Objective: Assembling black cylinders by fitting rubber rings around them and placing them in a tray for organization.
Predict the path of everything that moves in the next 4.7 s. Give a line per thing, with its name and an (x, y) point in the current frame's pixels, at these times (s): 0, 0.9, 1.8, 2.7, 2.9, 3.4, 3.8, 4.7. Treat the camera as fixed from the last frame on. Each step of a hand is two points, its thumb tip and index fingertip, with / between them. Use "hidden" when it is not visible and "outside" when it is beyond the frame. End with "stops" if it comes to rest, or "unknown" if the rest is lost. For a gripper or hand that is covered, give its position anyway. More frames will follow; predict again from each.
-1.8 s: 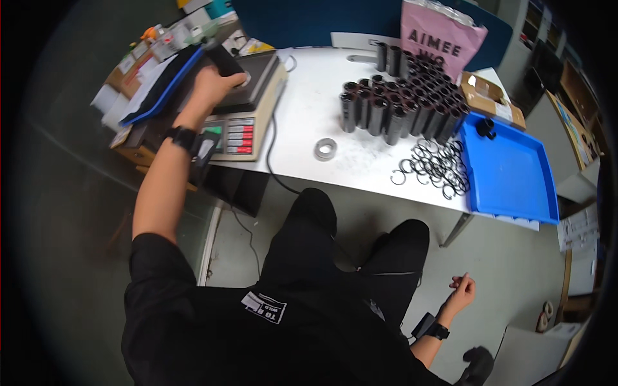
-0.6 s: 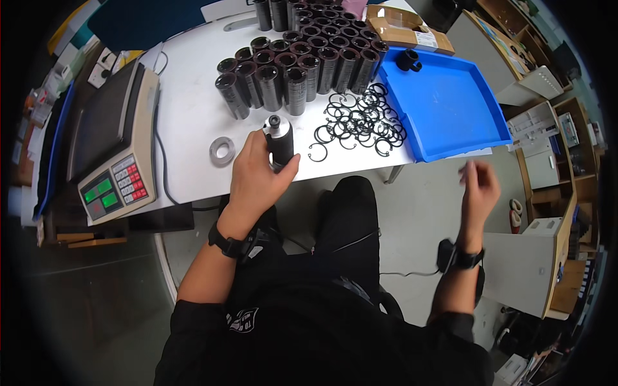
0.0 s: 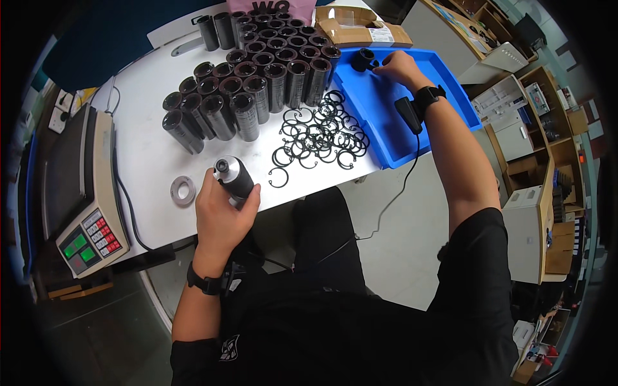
black retaining ring: (375, 66) (374, 66) (380, 166) (288, 230) (281, 234) (274, 241) (275, 241) (325, 229)
black retaining ring: hidden hidden (371, 68) (371, 68) (371, 68) (372, 66) (372, 66) (340, 224)
left hand: (254, 189)/(238, 179) (255, 190)/(238, 180) (266, 216)/(226, 207) (298, 229)/(284, 209) (292, 234)/(277, 213) (287, 242)/(270, 218) (290, 242)/(273, 219) (325, 236)/(322, 207)
right hand: (373, 71)/(383, 65) (375, 67)/(384, 66) (386, 188)/(373, 156) (372, 112)/(365, 107) (390, 70)/(391, 70) (374, 68)/(379, 62) (374, 67)/(378, 63) (374, 217)/(354, 187)

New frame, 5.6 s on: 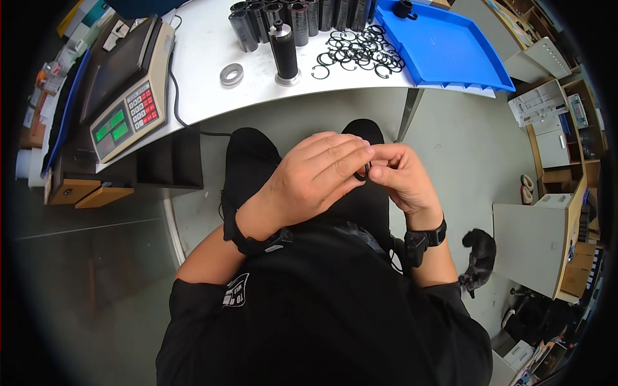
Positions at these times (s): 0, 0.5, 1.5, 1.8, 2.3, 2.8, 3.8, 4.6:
black cylinder with silver ends: (284, 54) (284, 54) (284, 54) (284, 54) (284, 54) (284, 54) (284, 54) (297, 53)
black retaining ring: (361, 172) (359, 168) (349, 173) (348, 172) (350, 170) (345, 174) (359, 111) (298, 29)
black retaining ring: (368, 169) (367, 170) (359, 174) (357, 173) (359, 172) (353, 173) (335, 97) (242, 28)
left hand: (357, 177)/(373, 148) (354, 187)/(368, 152) (341, 188)/(345, 169) (340, 187)/(344, 169) (347, 183)/(357, 148) (344, 183)/(354, 154) (293, 82)/(276, 57) (303, 72)/(286, 50)
right hand: (370, 176)/(354, 153) (359, 184)/(355, 149) (354, 190)/(354, 157) (353, 190)/(353, 158) (355, 188)/(345, 153) (351, 186)/(339, 156) (356, 131)/(350, 98) (302, 41)/(296, 23)

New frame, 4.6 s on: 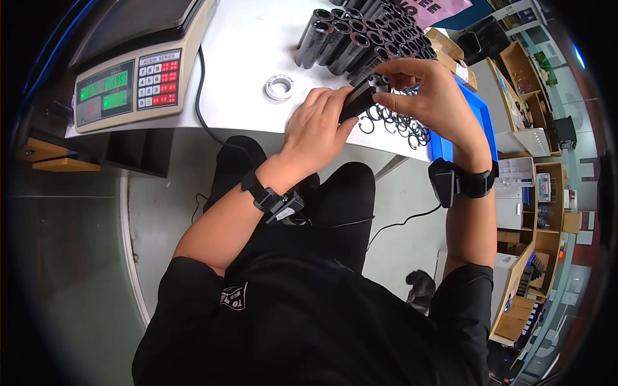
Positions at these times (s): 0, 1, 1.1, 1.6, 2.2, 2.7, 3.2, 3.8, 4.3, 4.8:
left hand: (353, 119)/(347, 89) (354, 125)/(345, 87) (354, 125)/(345, 87) (354, 124)/(347, 84) (333, 110)/(341, 87) (300, 129)/(304, 126) outside/(401, 360) unknown
right hand: (380, 98)/(380, 74) (389, 102)/(385, 73) (387, 103)/(385, 74) (389, 107)/(388, 77) (415, 189)/(411, 195) (432, 216)/(421, 225) (432, 225)/(425, 229) (428, 232)/(421, 234) (422, 227)/(416, 230) (419, 224)/(412, 228)

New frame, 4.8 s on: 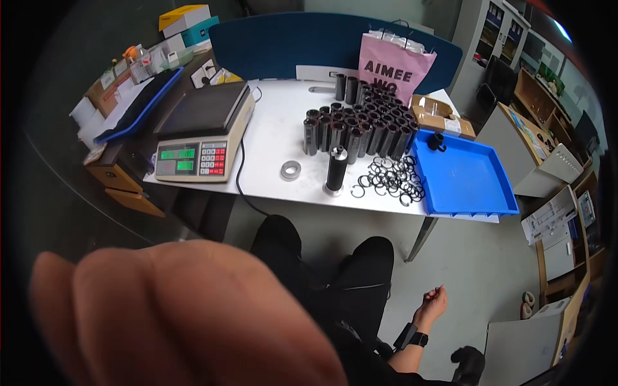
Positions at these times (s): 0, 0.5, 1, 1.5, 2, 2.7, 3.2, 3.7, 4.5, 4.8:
small clear plastic bag: hidden hidden hidden hidden hidden (432, 112) (426, 114) (426, 114) (415, 173) (364, 247)
left hand: outside/(111, 382) (257, 295)/(306, 285) (210, 217)/(223, 234) (236, 228)/(236, 222) (261, 236)/(262, 234) (258, 250)/(258, 251) (263, 250)/(263, 250) (264, 251)/(264, 252) (319, 230)/(326, 231) (354, 232)/(363, 240)
right hand: (445, 287)/(438, 292) (444, 286)/(437, 290) (448, 285)/(443, 288) (453, 282)/(449, 288) (489, 157)/(491, 162) (436, 114)/(441, 116) (433, 112)/(439, 111) (430, 109)/(434, 110) (440, 151)/(438, 163) (384, 222)/(383, 229)

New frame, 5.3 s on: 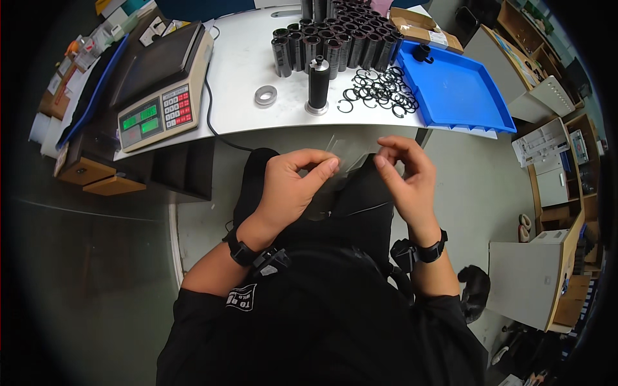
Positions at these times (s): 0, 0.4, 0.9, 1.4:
small clear plastic bag: (348, 159) (350, 163) (354, 184) (334, 182)
left hand: (333, 163)/(337, 162) (336, 167)/(337, 159) (332, 168)/(333, 159) (319, 165)/(321, 157)
right hand: (376, 157)/(377, 147) (367, 178)/(368, 162) (381, 192)/(365, 181) (350, 177)/(351, 176)

